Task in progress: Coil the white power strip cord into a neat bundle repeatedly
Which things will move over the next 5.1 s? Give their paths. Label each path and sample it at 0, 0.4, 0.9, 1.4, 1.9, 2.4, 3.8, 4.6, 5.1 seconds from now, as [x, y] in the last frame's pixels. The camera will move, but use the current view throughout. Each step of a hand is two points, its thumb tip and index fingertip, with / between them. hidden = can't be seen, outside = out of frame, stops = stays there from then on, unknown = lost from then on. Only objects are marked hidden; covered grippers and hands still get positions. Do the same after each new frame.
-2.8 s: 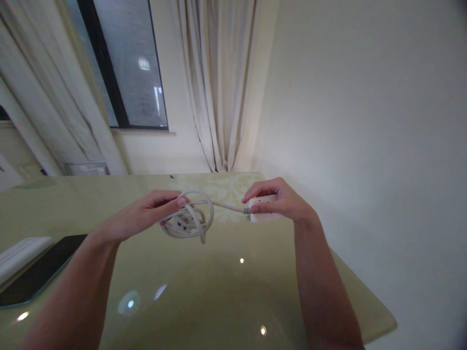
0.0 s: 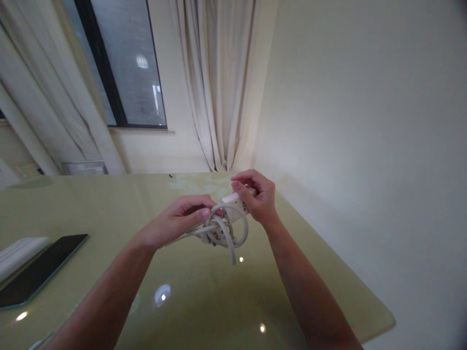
white power strip with cord: [236, 204] [231, 208] [220, 209] [222, 197] [221, 198] [220, 200] [213, 205] [209, 203] [207, 198]
left hand: [213, 211]/[214, 220] [213, 213]/[219, 203] [219, 219]/[221, 201] [214, 199]/[214, 190] [216, 199]/[215, 192] [207, 200]/[217, 195] [207, 197]/[207, 198] [210, 209]/[209, 197] [209, 200]/[207, 201]
right hand: [233, 182]/[232, 182] [225, 185]/[224, 184] [218, 186]/[211, 187] [236, 171]/[218, 172] [211, 214]/[212, 177] [215, 211]/[211, 182] [219, 207]/[208, 193] [222, 195]/[219, 186] [224, 189]/[222, 182]

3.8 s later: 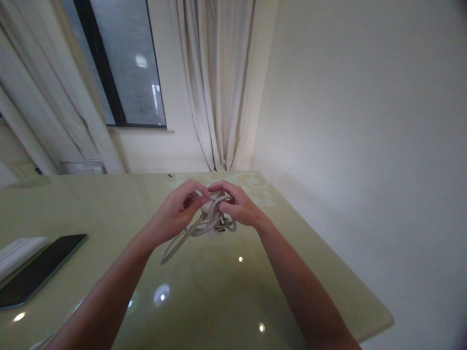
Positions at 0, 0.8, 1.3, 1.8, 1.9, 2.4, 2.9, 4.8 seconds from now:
white power strip with cord: [212, 205] [209, 203] [207, 198] [198, 191] [188, 180] [174, 196] [177, 204] [179, 206]
left hand: [206, 197]/[206, 199] [209, 209]/[209, 197] [209, 200]/[206, 201] [196, 192]/[191, 199] [185, 182]/[183, 189] [173, 200]/[173, 202] [181, 198]/[179, 194] unknown
right hand: [219, 207]/[207, 193] [221, 195]/[219, 186] [224, 190]/[221, 182] [237, 186]/[231, 183] [241, 185]/[235, 183] [245, 180]/[243, 179] [252, 176]/[252, 175] [215, 193]/[220, 177]

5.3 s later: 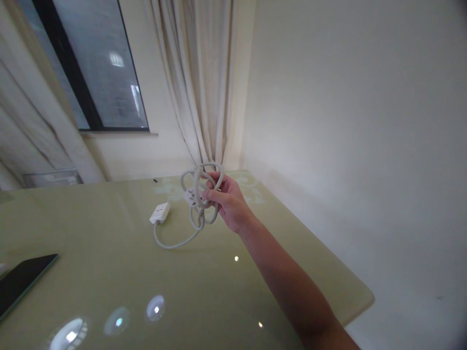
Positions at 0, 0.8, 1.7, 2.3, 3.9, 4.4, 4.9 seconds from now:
white power strip with cord: [161, 213] [157, 213] [156, 215] [152, 213] [215, 197] [158, 214] [166, 222]
right hand: [200, 194]/[205, 178] [210, 185]/[215, 171] [218, 180]/[221, 169] [216, 179]/[221, 169] [225, 171]/[229, 174] stops

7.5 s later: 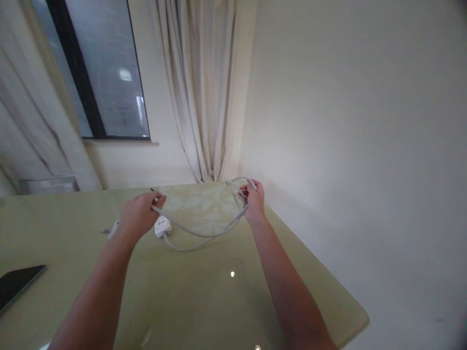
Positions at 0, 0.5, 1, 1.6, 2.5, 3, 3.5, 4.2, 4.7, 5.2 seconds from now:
white power strip with cord: [163, 226] [166, 220] [157, 220] [148, 214] [134, 214] [132, 245] [204, 223] [202, 230] [245, 217] [212, 237]
left hand: [163, 197]/[162, 204] [188, 246]/[193, 222] [210, 218]/[212, 225] [212, 209]/[212, 214] [181, 190]/[184, 191] [94, 163]/[109, 172] [158, 179]/[162, 184] [193, 192]/[190, 198] [102, 178]/[102, 184] [217, 205]/[217, 208]
right hand: [246, 181]/[249, 182] [245, 176]/[249, 180] [251, 175]/[254, 175] [227, 180]/[221, 180] [215, 186]/[210, 185] unknown

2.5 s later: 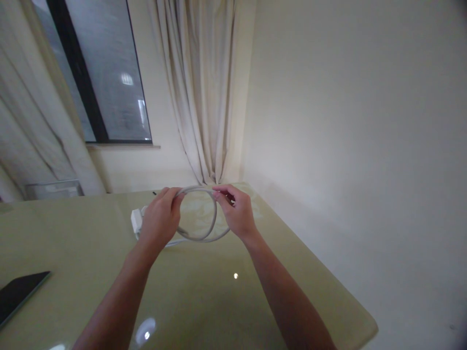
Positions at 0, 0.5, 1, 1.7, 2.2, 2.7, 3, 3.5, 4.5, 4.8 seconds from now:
white power strip with cord: [137, 221] [135, 251] [206, 227] [205, 235] [247, 221] [214, 242] [213, 229] [224, 223] [222, 233] [220, 236]
left hand: [183, 195]/[186, 196] [98, 172]/[113, 180] [160, 185]/[165, 190] [195, 197]/[192, 203] [106, 185]/[106, 190] [219, 210]/[219, 213] [203, 200]/[197, 180] [198, 261]/[207, 240] [195, 240]/[193, 233] [190, 218]/[198, 221]

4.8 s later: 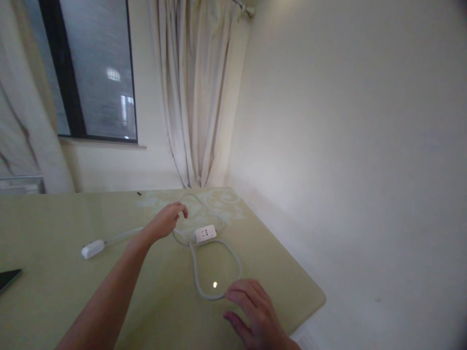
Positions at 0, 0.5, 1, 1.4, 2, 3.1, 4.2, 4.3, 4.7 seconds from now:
white power strip with cord: [206, 233] [204, 243] [222, 223] [219, 234] [220, 233] hidden [213, 229] [211, 227] [236, 167]
left hand: [178, 216]/[186, 219] [149, 204]/[153, 208] [139, 258]/[145, 250] [123, 258]/[137, 255] [129, 261]/[140, 258] unknown
right hand: [223, 316]/[216, 293] [204, 297]/[210, 278] [238, 229]/[234, 232] [244, 223]/[244, 231] [219, 238]/[224, 233] [211, 212]/[214, 206] [212, 243]/[220, 236] [206, 238]/[215, 229] unknown

